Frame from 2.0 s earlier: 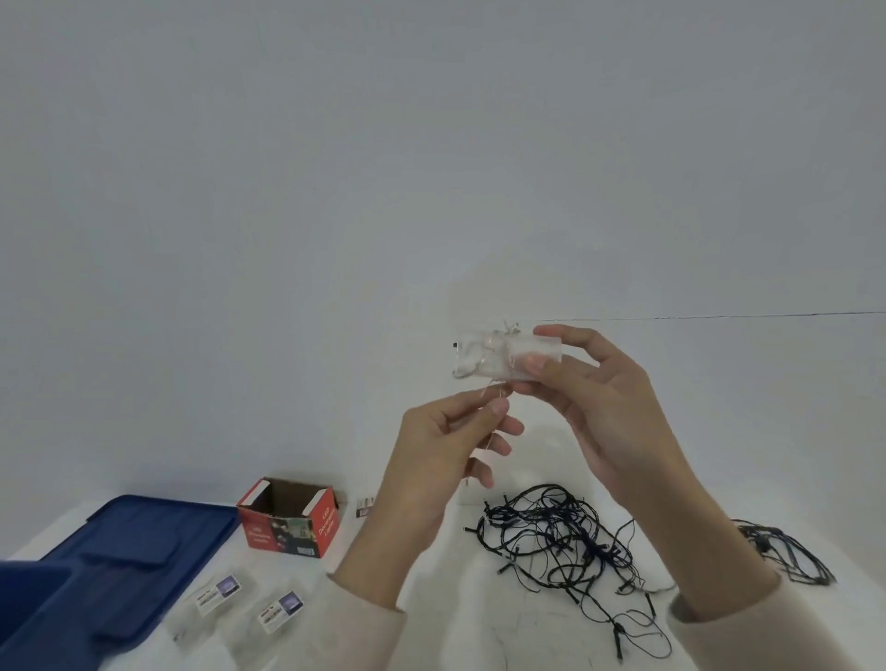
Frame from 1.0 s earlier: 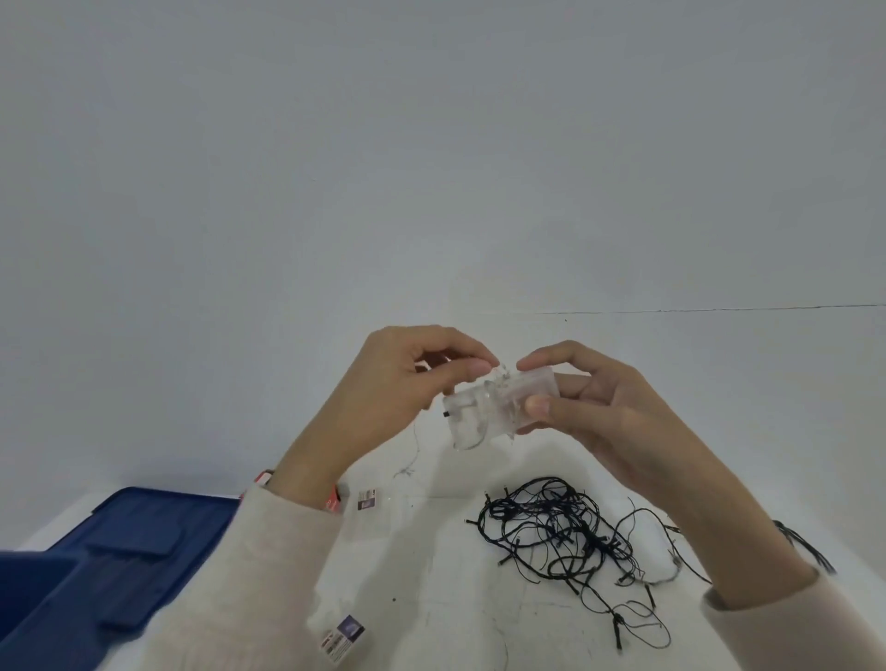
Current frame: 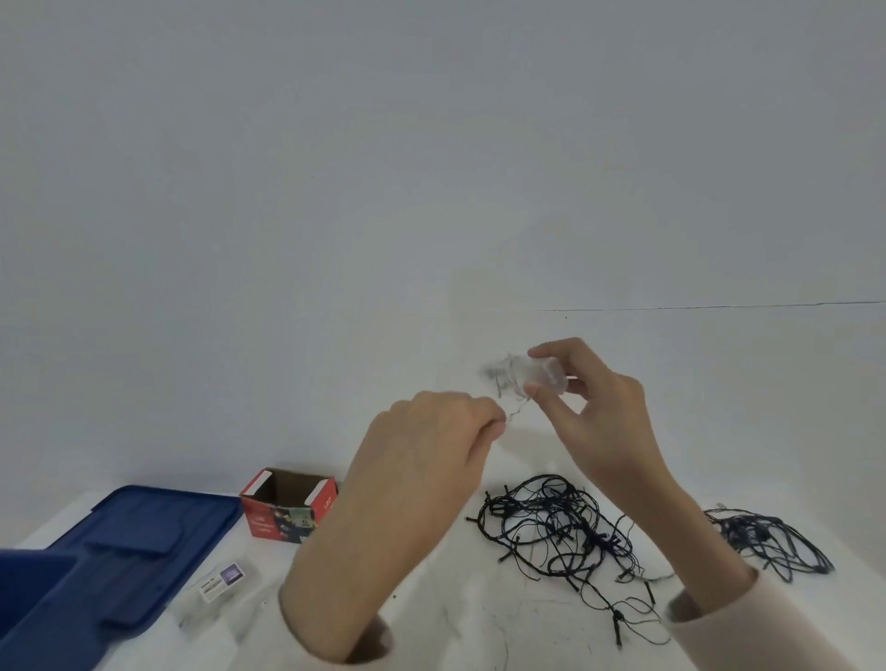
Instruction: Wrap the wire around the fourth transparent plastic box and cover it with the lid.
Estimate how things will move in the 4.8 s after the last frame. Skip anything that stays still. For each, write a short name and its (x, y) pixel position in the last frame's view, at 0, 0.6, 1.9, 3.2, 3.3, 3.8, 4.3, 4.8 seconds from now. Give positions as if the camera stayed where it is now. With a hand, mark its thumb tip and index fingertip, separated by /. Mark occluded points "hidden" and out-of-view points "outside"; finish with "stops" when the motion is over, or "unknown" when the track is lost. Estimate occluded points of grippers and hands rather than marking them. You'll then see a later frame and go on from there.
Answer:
translucent battery box with thin wire: (526, 376) (503, 380) (489, 396) (481, 462) (480, 465) (473, 442) (450, 484) (444, 514)
left hand: (504, 398)/(510, 403) (487, 417)/(505, 426) (444, 379)/(465, 375) (478, 414)/(468, 424) (473, 417)/(474, 425) (449, 459)/(467, 451) (443, 488)/(456, 486) (443, 514)/(442, 510)
right hand: (527, 384)/(524, 359) (535, 392)/(524, 354) (503, 406)/(508, 364) (500, 461)/(489, 431) (497, 470)/(490, 434) (500, 443)/(482, 428) (468, 496)/(474, 476) (437, 509)/(429, 506)

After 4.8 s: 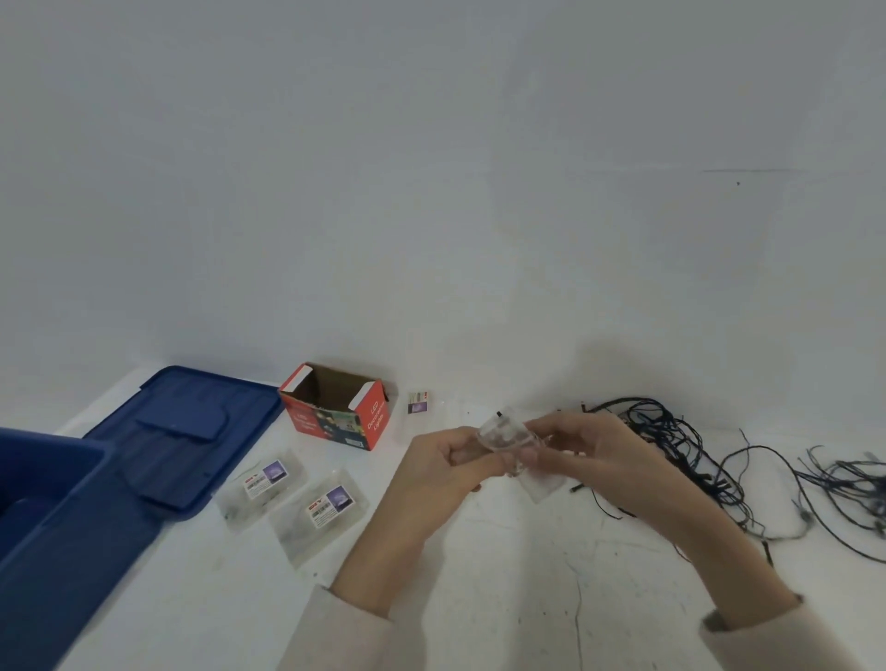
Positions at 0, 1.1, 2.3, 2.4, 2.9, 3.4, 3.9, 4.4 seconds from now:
translucent battery box with thin wire: (523, 454) (541, 402) (558, 430) (546, 433) (506, 444) (496, 459) (494, 470) (498, 461)
clear plastic case with purple label: (418, 411) (477, 433) (483, 421) (498, 426) (503, 431) (489, 440) (488, 451) (493, 441)
left hand: (521, 453)/(520, 447) (511, 451)/(445, 379) (479, 367)/(463, 292) (488, 366)/(472, 289) (475, 353)/(477, 301) (460, 375)/(452, 332) (462, 388)/(449, 339) (464, 379)/(459, 336)
right hand: (518, 451)/(502, 440) (559, 391)/(522, 386) (558, 443)/(545, 427) (546, 434)/(535, 421) (557, 446)/(517, 436) (544, 452)/(519, 413) (558, 429)/(536, 382) (565, 429)/(550, 396)

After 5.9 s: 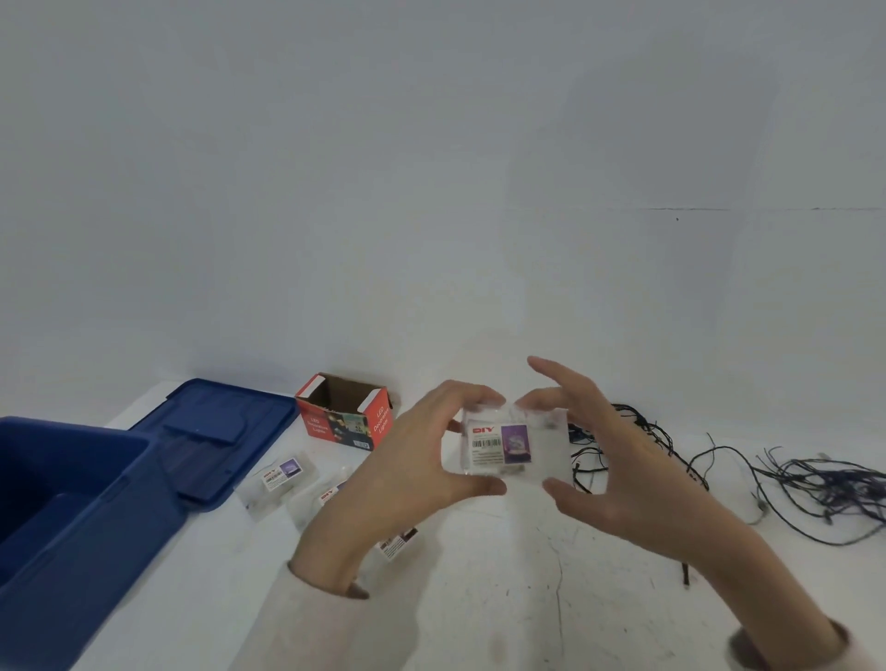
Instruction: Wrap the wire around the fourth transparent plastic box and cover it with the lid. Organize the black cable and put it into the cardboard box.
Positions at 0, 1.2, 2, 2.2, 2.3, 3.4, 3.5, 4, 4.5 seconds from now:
clear plastic case with purple label: (514, 443) (280, 537) (234, 579) (234, 579) (234, 579) hidden hidden hidden hidden
black string-light cable: (607, 458) (607, 458) (607, 458) (607, 458) (607, 458) (801, 432) (795, 371) (713, 283) (760, 229)
left hand: (516, 479)/(510, 395) (310, 535)/(271, 473) (341, 483)/(313, 445) (476, 465)/(465, 424) (519, 465)/(510, 427) (774, 27)/outside outside outside outside
right hand: (539, 489)/(528, 362) (376, 559)/(365, 450) (430, 519)/(415, 470) (559, 480)/(564, 438) (601, 499)/(613, 462) outside outside outside outside

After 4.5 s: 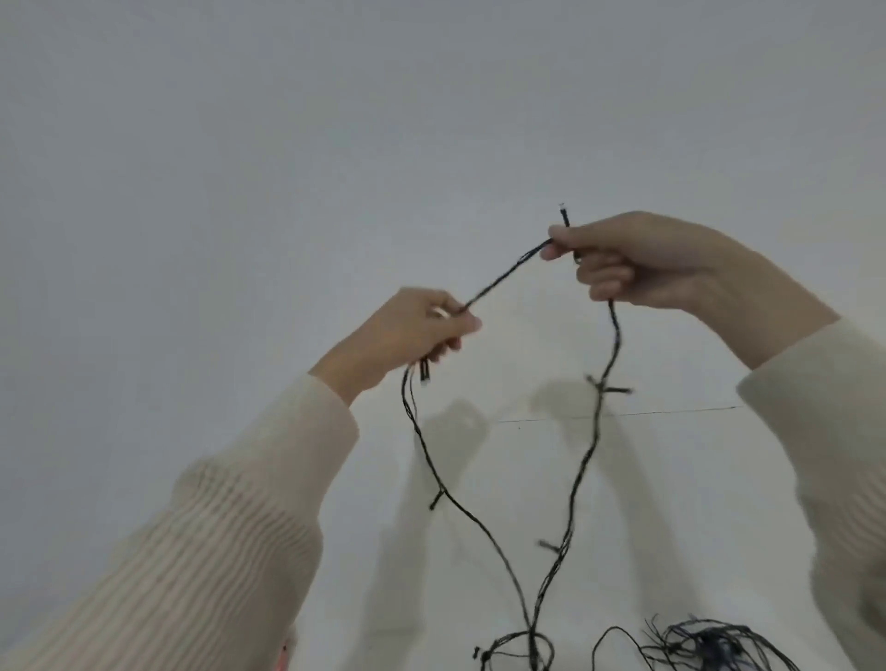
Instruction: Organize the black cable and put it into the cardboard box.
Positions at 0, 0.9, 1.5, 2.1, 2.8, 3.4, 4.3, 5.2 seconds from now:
black string-light cable: (533, 470) (550, 412) (520, 495) (536, 475) (501, 466) (541, 424) (541, 430) (526, 443)
left hand: (476, 317)/(471, 323) (463, 506)/(458, 529) (509, 307)/(515, 323) (496, 323)/(507, 337) (511, 347)/(522, 336) (385, 524)/(405, 547) (492, 404)/(489, 414) (477, 471)/(478, 493)
right hand: (546, 236)/(546, 256) (658, 134)/(647, 155) (573, 213)/(579, 240) (611, 233)/(603, 270) (538, 336)/(538, 348) (669, 154)/(665, 172) (676, 209)/(670, 227) (642, 214)/(629, 240)

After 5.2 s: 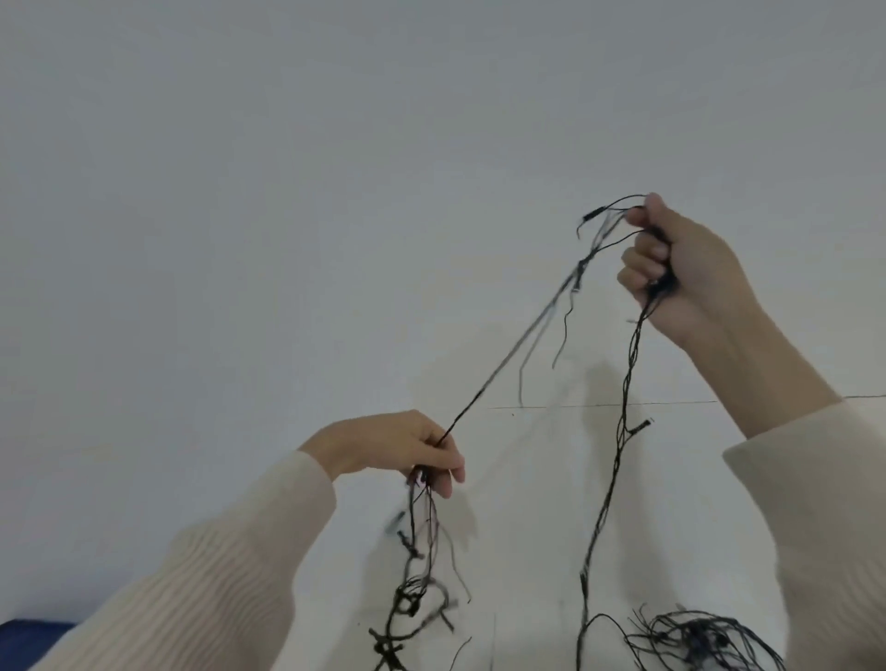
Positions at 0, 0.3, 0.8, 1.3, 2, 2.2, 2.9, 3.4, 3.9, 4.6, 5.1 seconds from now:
black string-light cable: (512, 429) (491, 465) (505, 469) (503, 482) (488, 449) (481, 480) (475, 486) (531, 495) (502, 526) (504, 485) (540, 533)
left hand: (464, 456)/(464, 477) (452, 365)/(460, 402) (461, 394)/(455, 430) (493, 364)/(480, 384) (413, 414)/(419, 435) (406, 354)/(416, 375) (348, 379)/(352, 391) (421, 419)/(422, 407) (493, 339)/(494, 335) (444, 411)/(437, 404) (477, 310)/(476, 348)
right hand: (642, 195)/(626, 222) (544, 333)/(556, 325) (554, 262)/(560, 286) (491, 320)/(519, 353) (620, 238)/(605, 271) (550, 318)/(562, 351) (583, 371)/(589, 377) (555, 326)/(558, 347) (478, 387)/(475, 385) (536, 267)/(556, 287) (472, 371)/(467, 367)

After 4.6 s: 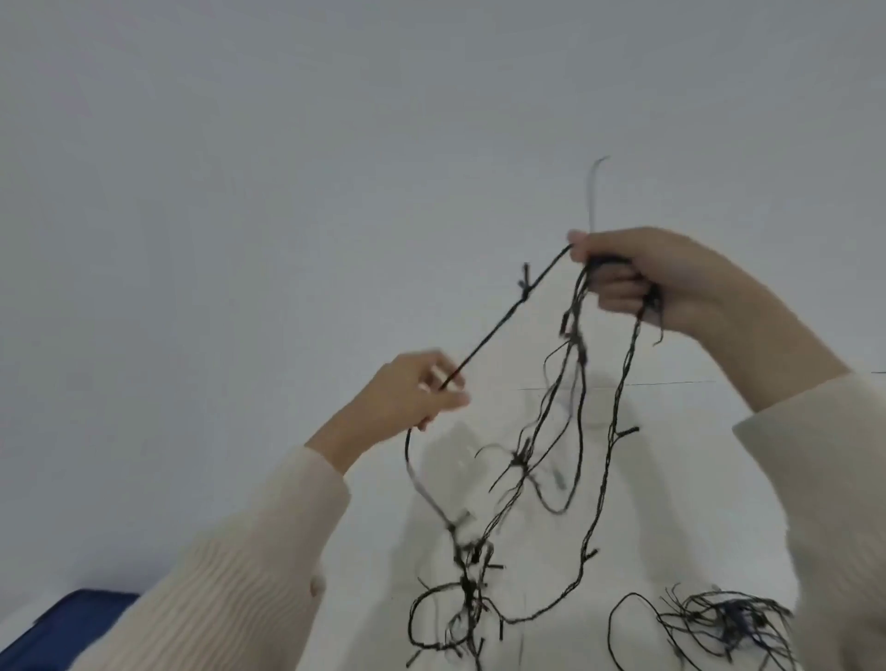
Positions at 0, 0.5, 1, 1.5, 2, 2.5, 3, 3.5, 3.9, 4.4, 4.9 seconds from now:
black string-light cable: (533, 463) (571, 510) (538, 579) outside outside outside (573, 660) (580, 626) (543, 605) (604, 593) (530, 592)
left hand: (471, 391)/(463, 385) (501, 289)/(502, 327) (439, 383)/(431, 391) (519, 534)/(499, 540) (555, 625)/(542, 630) outside (491, 496)/(480, 504) (424, 475)/(422, 471) (523, 396)/(512, 377) (414, 426)/(417, 465) (536, 355)/(527, 389)
right hand: (562, 242)/(583, 262) (499, 349)/(493, 346) (598, 429)/(588, 435) (547, 530)/(535, 550) (526, 651)/(520, 640) (562, 564)/(541, 582) (526, 424)/(512, 450) (624, 372)/(614, 394) (546, 348)/(524, 360) (692, 299)/(672, 309) (544, 336)/(511, 333)

